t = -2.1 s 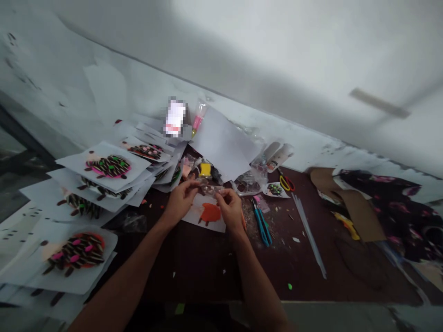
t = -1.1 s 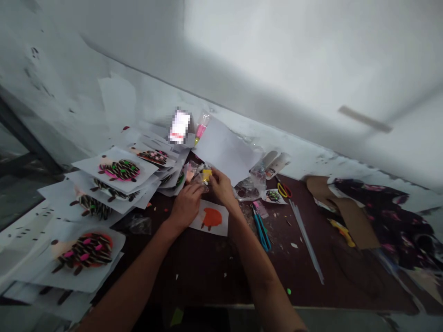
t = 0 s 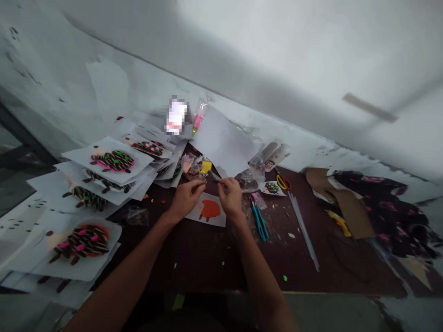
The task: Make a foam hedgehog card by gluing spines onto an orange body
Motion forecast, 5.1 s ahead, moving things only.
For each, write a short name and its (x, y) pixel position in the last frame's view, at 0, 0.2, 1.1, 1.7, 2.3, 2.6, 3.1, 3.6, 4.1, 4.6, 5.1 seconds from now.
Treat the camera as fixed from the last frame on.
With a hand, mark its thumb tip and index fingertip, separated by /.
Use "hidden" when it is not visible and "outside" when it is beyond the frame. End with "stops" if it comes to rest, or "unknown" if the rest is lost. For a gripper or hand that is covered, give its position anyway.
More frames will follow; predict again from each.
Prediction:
clear bag of black clay: (206, 184) (205, 188) (209, 190) (208, 190) (207, 192) (208, 192) (210, 198) (210, 200) (207, 202) stops
left hand: (206, 186)/(208, 183) (209, 185)/(209, 182) (207, 187)/(206, 185) (211, 189)/(207, 187) (210, 189)/(207, 185) (210, 189)/(206, 185) (214, 193)/(209, 194) (215, 194)/(211, 196) (215, 195)/(209, 197) (207, 191)/(207, 186) (213, 194)/(206, 191)
right hand: (220, 183)/(215, 182) (209, 194)/(205, 193) (215, 193)/(214, 196) (215, 194)/(216, 196) (215, 192)/(222, 196) (217, 193)/(218, 197) (213, 196)/(211, 193) (213, 197)/(210, 198) (212, 198)/(208, 197) (219, 192)/(217, 189) (217, 195)/(215, 193)

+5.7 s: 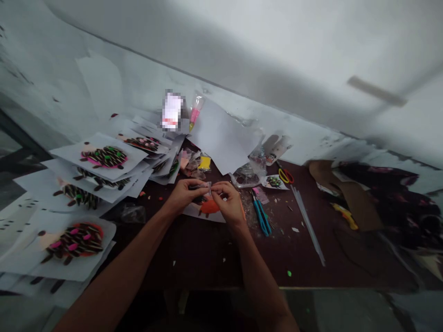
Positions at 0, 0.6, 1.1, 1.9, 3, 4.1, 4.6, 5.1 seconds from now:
clear bag of black clay: (202, 194) (196, 191) (196, 203) (192, 197) (194, 200) (190, 204) hidden hidden
small black clay piece: hidden (216, 188) (219, 193) (222, 199) hidden (221, 199) (220, 208) (219, 208)
left hand: (213, 188)/(208, 186) (202, 188)/(204, 182) (214, 190)/(212, 195) (207, 182)/(205, 189) (210, 186)/(206, 192) (201, 193)/(204, 194) (188, 208)/(191, 210) (187, 208)/(191, 210)
right hand: (213, 192)/(210, 191) (220, 189)/(215, 189) (210, 192)/(211, 193) (225, 200)/(221, 198) (227, 185)/(224, 184) (223, 198)/(222, 200) (221, 208)/(219, 210) (222, 210)/(218, 208)

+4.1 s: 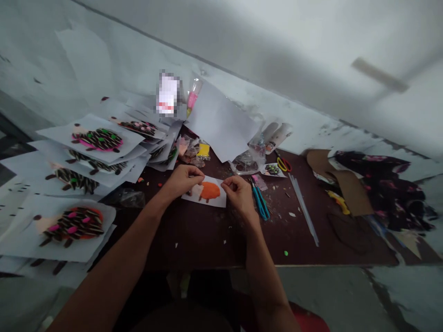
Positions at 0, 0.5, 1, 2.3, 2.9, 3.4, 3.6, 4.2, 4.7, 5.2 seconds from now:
clear bag of black clay: (190, 190) hidden hidden hidden hidden hidden hidden (198, 181) (201, 172) (213, 167)
small black clay piece: (221, 185) (221, 194) (220, 194) (219, 196) (219, 196) stops
left hand: (202, 179)/(205, 180) (189, 194)/(192, 196) (187, 194)/(192, 197) (189, 194)/(192, 196) (189, 194)/(192, 196) (189, 194)/(192, 196) (191, 195)/(192, 197) (206, 163)/(208, 168) (209, 174)/(206, 175) (201, 165)/(200, 165)
right hand: (223, 184)/(223, 187) (222, 194)/(219, 196) (222, 196)/(218, 195) (227, 204)/(217, 196) (227, 203)/(218, 196) (229, 204)/(218, 195) (234, 197)/(226, 188) (203, 175)/(202, 180) (207, 172)/(211, 175) (226, 167)/(227, 172)

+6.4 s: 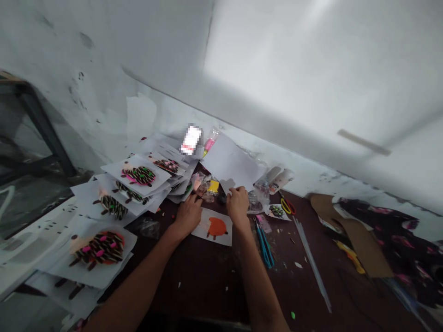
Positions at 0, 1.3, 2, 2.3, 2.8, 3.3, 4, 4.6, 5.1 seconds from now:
white card with orange hedgehog body: (215, 227) (215, 227) (215, 227) (214, 225) (214, 225) (213, 237) stops
left hand: (199, 206)/(202, 202) (196, 210)/(202, 204) (195, 209)/(202, 205) (196, 209)/(202, 207) (198, 205)/(201, 208) (194, 205)/(198, 207) (195, 203)/(200, 204) (206, 204)/(208, 202) (206, 208)/(209, 211)
right hand: (229, 193)/(227, 192) (221, 191)/(218, 186) (226, 208)/(221, 207) (225, 208)/(220, 207) (223, 210)/(218, 208) (224, 204)/(218, 201) (220, 203)/(217, 198) (232, 200)/(229, 199) (221, 211)/(217, 208)

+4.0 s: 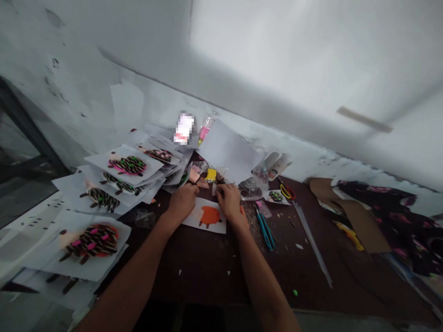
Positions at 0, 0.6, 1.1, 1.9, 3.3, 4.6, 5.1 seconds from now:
left hand: (193, 192)/(198, 194) (204, 192)/(207, 190) (204, 197)/(208, 200) (216, 201)/(220, 202) (231, 217)/(244, 214) (232, 213)/(244, 202) (231, 215)/(243, 205)
right hand: (218, 191)/(215, 187) (231, 187)/(228, 187) (220, 199)/(216, 196) (243, 211)/(247, 207) (249, 202)/(244, 193) (264, 209)/(262, 210) (256, 198)/(255, 200)

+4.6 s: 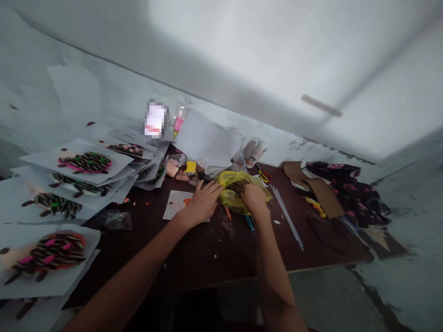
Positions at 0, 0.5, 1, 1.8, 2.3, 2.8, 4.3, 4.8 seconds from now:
white card with orange hedgehog body: (181, 205) (181, 205) (181, 205) (181, 205) (181, 205) (190, 211) stops
left hand: (215, 200)/(225, 188) (213, 202)/(224, 191) (204, 192)/(212, 189) (192, 183)/(198, 181) (181, 194)/(188, 194) stops
right hand: (244, 193)/(243, 194) (237, 183)/(236, 185) (242, 178)/(240, 179) (212, 179)/(209, 183) (211, 181)/(212, 181) (222, 184)/(214, 180) (205, 195)/(199, 194) (202, 190)/(196, 190)

